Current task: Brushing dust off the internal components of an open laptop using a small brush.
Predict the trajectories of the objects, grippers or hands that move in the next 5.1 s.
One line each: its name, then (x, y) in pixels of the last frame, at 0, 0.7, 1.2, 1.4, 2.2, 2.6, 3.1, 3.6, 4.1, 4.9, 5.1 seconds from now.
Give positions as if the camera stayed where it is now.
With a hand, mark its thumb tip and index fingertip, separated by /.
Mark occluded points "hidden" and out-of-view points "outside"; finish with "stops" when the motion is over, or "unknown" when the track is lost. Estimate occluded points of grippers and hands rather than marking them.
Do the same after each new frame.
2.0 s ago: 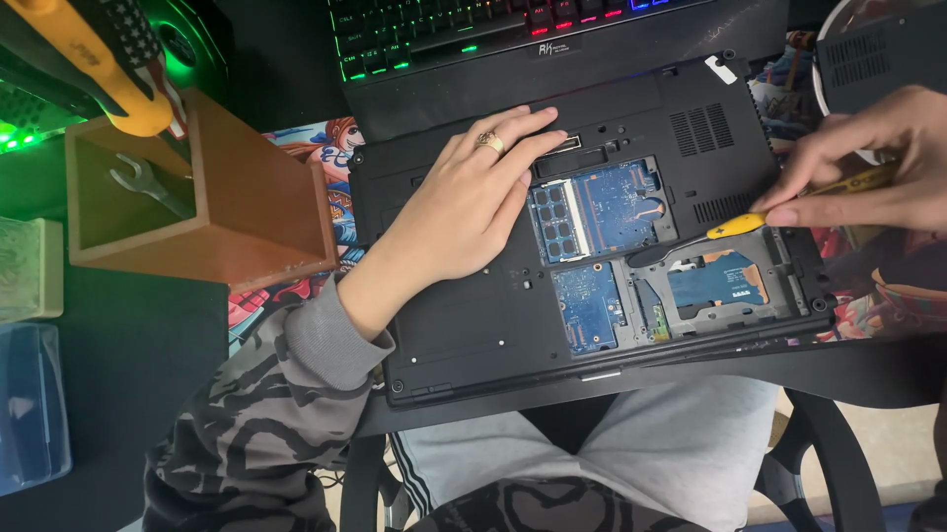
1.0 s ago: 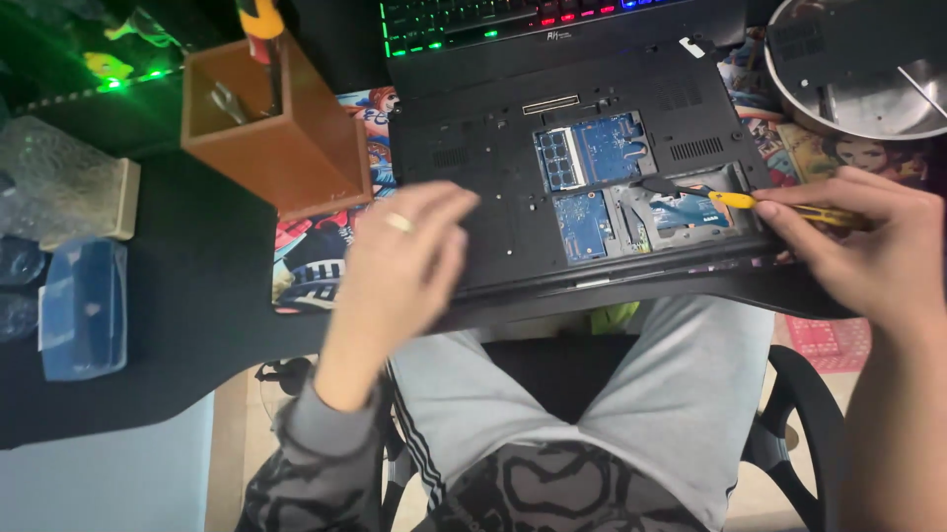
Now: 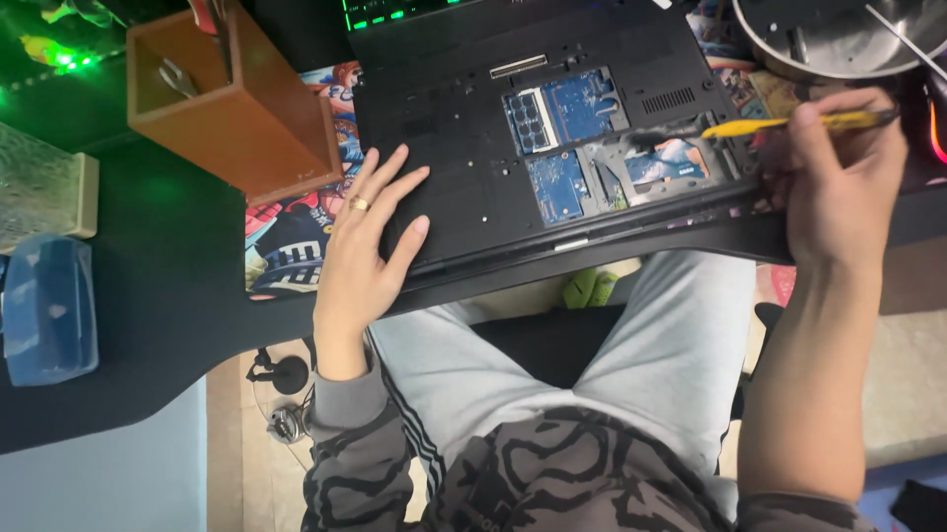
small yellow and black brush: (756, 126) (762, 108) (767, 108) (777, 106) (763, 108) (768, 107) (790, 105) (816, 109) (821, 147) (826, 183) (780, 218)
right hand: (801, 102)/(820, 111) (815, 82)/(829, 98) (827, 79)/(834, 101) (841, 82)/(854, 89) (818, 85)/(836, 96) (831, 82)/(843, 93) (857, 77)/(872, 80) (897, 83)/(927, 61) (868, 120)/(889, 138) (879, 156)/(901, 175) (822, 204)/(850, 235)

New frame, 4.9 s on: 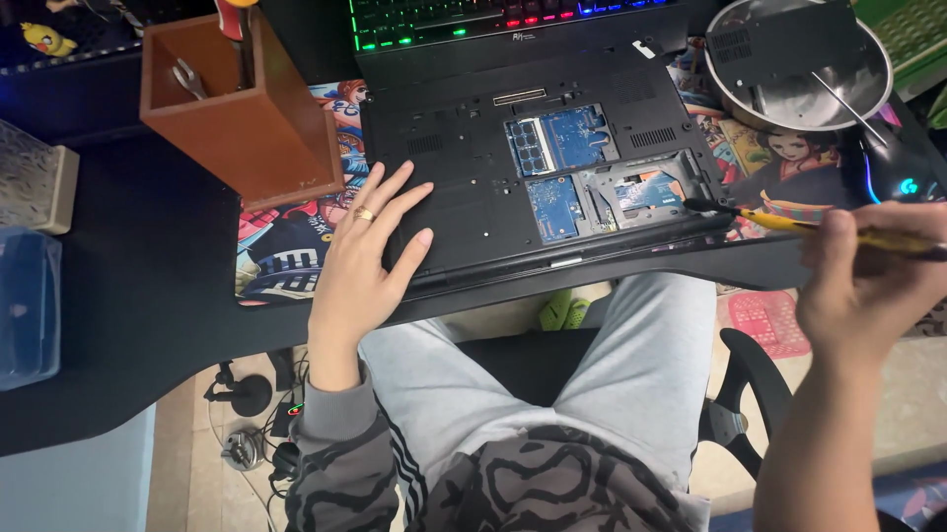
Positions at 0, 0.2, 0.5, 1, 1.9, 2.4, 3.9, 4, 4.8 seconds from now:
small yellow and black brush: (799, 226) (761, 255) (736, 271) (735, 275) (732, 272) (733, 270) (705, 263) (713, 254) (688, 241)
right hand: (844, 205)/(862, 223) (797, 244)/(821, 273) (766, 273)/(788, 302) (758, 283)/(778, 308) (748, 282)/(770, 308) (750, 284)/(776, 309) (723, 275)/(747, 300) (736, 265)/(755, 292) (704, 258)/(725, 277)

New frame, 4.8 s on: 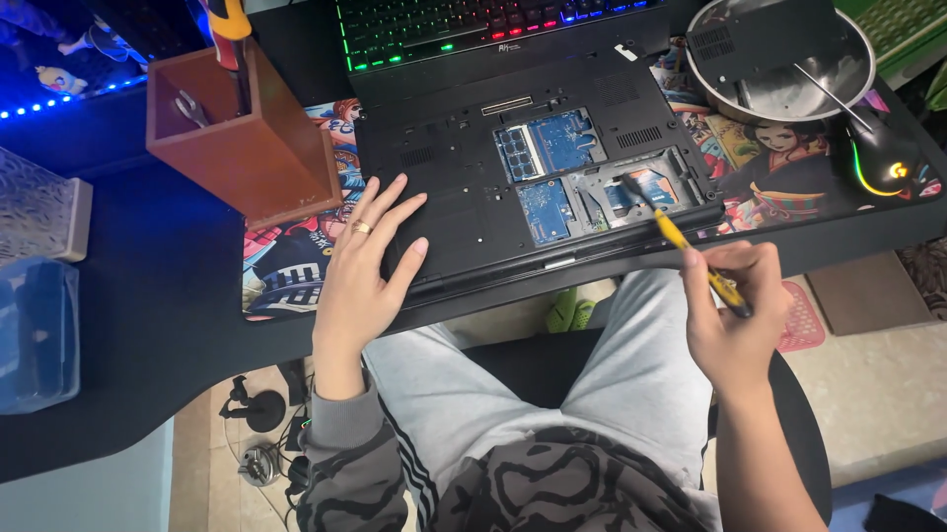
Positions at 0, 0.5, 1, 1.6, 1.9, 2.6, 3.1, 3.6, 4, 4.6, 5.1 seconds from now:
small yellow and black brush: (678, 238) (672, 240) (673, 239) (689, 246) (711, 245) (719, 253) (676, 242) (666, 249) (664, 245) (664, 258) (667, 275)
right hand: (695, 254)/(716, 272) (686, 255)/(706, 266) (686, 257)/(707, 265) (707, 260)/(727, 275) (727, 257)/(746, 276) (737, 262)/(761, 288) (689, 258)/(713, 269) (689, 252)/(709, 274) (686, 243)/(708, 271) (686, 267)/(707, 291) (687, 284)/(711, 312)

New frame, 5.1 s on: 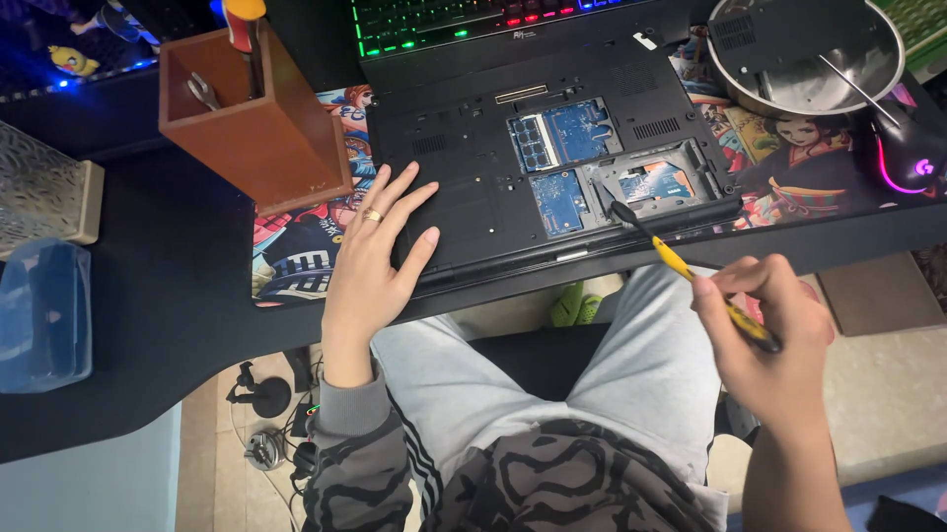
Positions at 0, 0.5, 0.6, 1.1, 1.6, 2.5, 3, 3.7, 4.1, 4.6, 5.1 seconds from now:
small yellow and black brush: (684, 269) (753, 245) (738, 257) (726, 219) (730, 212) (760, 229) (768, 236) (776, 259) (768, 218) (752, 211) (742, 210)
right hand: (704, 279)/(727, 308) (772, 254)/(790, 276) (754, 270)/(774, 288) (728, 237)/(740, 245) (731, 233)/(752, 249) (777, 245)/(790, 267) (785, 253)/(802, 274) (803, 272)/(827, 302) (788, 230)/(803, 248) (766, 221)/(787, 240) (754, 225)/(771, 240)

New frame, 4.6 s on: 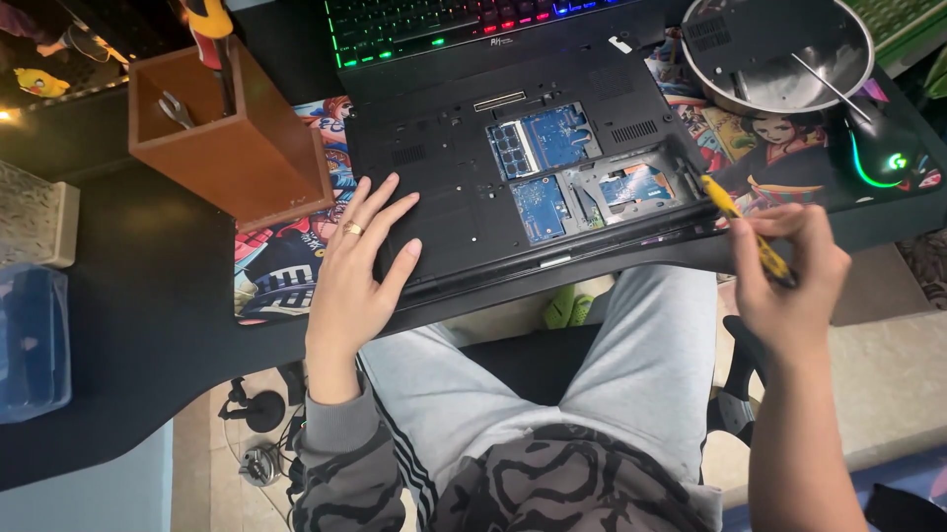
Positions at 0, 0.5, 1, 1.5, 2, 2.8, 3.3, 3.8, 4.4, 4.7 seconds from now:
small yellow and black brush: (729, 210) (720, 209) (744, 227) (729, 227) (708, 216) (725, 223) (714, 245) (686, 246) (695, 230) (668, 239)
right hand: (744, 220)/(765, 238) (733, 224)/(750, 238) (760, 235)/(783, 252) (748, 235)/(768, 251) (725, 223)/(742, 241) (735, 234)/(765, 262) (732, 240)/(748, 267) (703, 245)/(723, 272) (714, 240)/(735, 259) (689, 247)/(708, 263)

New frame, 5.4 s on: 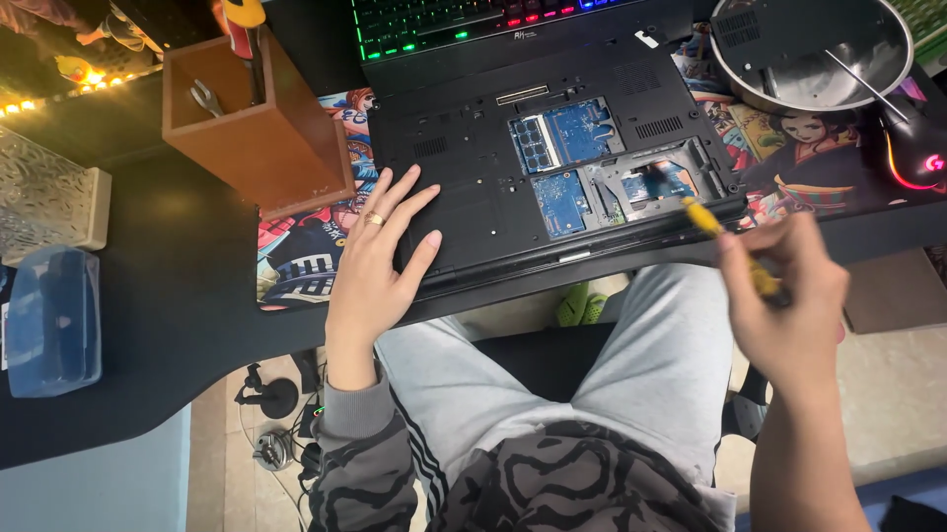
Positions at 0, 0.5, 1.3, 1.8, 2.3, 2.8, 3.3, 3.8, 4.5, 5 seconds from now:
small yellow and black brush: (715, 229) (716, 237) (732, 237) (734, 223) (710, 226) (690, 233) (668, 233) (674, 235) (704, 238) (715, 250)
right hand: (732, 238)/(747, 254) (734, 245)/(749, 267) (752, 242)/(771, 271) (755, 229)/(773, 255) (726, 234)/(746, 251) (715, 238)/(736, 255) (690, 240)/(713, 260) (692, 249)/(712, 268) (727, 233)/(754, 264) (740, 245)/(768, 275)

